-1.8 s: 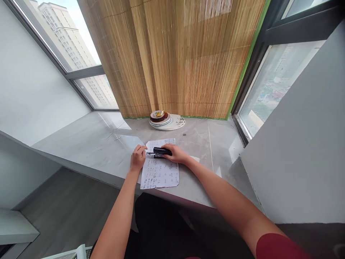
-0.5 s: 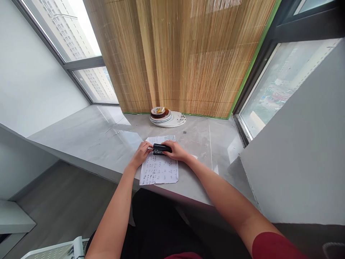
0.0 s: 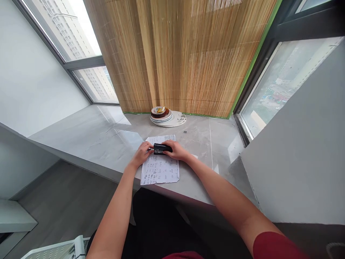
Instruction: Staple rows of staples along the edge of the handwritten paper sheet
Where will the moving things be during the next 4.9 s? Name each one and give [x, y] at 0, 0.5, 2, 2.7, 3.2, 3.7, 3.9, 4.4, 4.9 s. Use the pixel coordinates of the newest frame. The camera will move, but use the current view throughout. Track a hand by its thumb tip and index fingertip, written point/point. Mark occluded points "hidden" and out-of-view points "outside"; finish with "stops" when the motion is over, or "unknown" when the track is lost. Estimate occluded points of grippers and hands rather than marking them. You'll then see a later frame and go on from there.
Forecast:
black stapler with orange button: [162, 149] [167, 146] [180, 138] [174, 148] [169, 151] [162, 153] [160, 155] stops
left hand: [154, 149]/[154, 150] [153, 150]/[156, 149] [154, 151]/[154, 151] [168, 161]/[173, 153] [170, 164]/[176, 155] [177, 166]/[181, 156] stops
right hand: [163, 152]/[160, 146] [167, 147]/[165, 141] [187, 137]/[185, 133] [185, 146]/[181, 142] [183, 148]/[177, 146] [178, 149]/[171, 145] [178, 150]/[169, 146] stops

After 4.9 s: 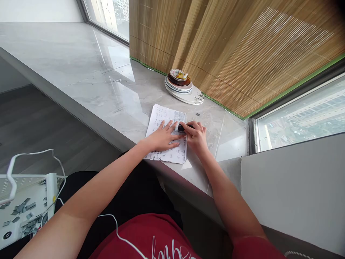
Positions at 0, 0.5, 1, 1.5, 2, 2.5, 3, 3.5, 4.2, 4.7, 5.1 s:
black stapler with orange button: [182, 128] [182, 128] [198, 125] [167, 121] [164, 124] stops
left hand: [180, 145]/[186, 135] [179, 144]/[184, 136] [163, 120]/[167, 112] [124, 107]/[123, 101] [123, 107]/[123, 102] [122, 108]/[123, 102] [121, 108]/[122, 102] [144, 119]/[152, 114] [150, 124]/[155, 118] stops
right hand: [188, 130]/[178, 122] [186, 132]/[177, 122] [201, 129]/[199, 124] [168, 126]/[170, 122] [202, 122]/[199, 122] [157, 106]/[159, 100] [158, 107]/[159, 100] [167, 110]/[168, 103] [174, 126]/[176, 114] [179, 123]/[174, 118] [180, 123]/[176, 121]

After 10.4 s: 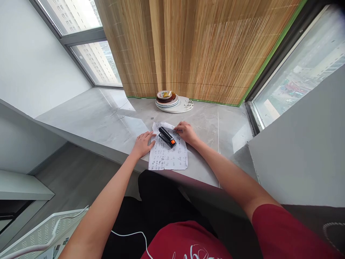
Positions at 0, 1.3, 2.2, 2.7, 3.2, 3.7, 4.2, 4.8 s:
right hand: [177, 131]/[173, 131] [181, 129]/[179, 130] [176, 132]/[175, 129] [173, 135]/[172, 127] [186, 126]/[186, 121] [174, 134]/[172, 127] [186, 126]/[183, 124] [189, 126]/[184, 126]

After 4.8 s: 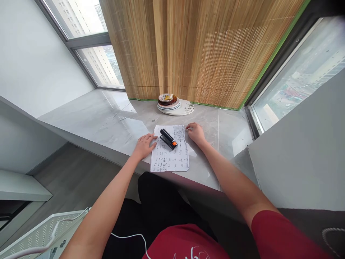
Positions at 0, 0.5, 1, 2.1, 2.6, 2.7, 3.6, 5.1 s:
left hand: [155, 143]/[157, 138] [156, 143]/[158, 137] [156, 143]/[158, 137] [156, 143]/[158, 137] [155, 143]/[157, 137] [155, 143]/[156, 137] [147, 132]/[155, 129] [157, 139]/[159, 136]
right hand: [190, 129]/[185, 129] [171, 143]/[169, 137] [175, 137]/[171, 133] [180, 133]/[188, 136] [179, 132]/[186, 137] [177, 131]/[181, 137] [170, 143]/[165, 143] [170, 138]/[173, 134]

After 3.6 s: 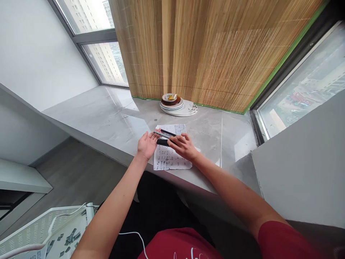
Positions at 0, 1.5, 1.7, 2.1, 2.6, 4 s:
left hand: [148, 131]/[157, 129] [159, 139]/[161, 136] [167, 139]/[167, 137] [175, 138]/[171, 137] [150, 135]/[153, 132] [152, 135]/[155, 134]
right hand: [171, 144]/[166, 144] [172, 139]/[175, 135] [172, 138]/[172, 131] [171, 140]/[168, 139] [199, 129]/[195, 127] [173, 136]/[171, 133]

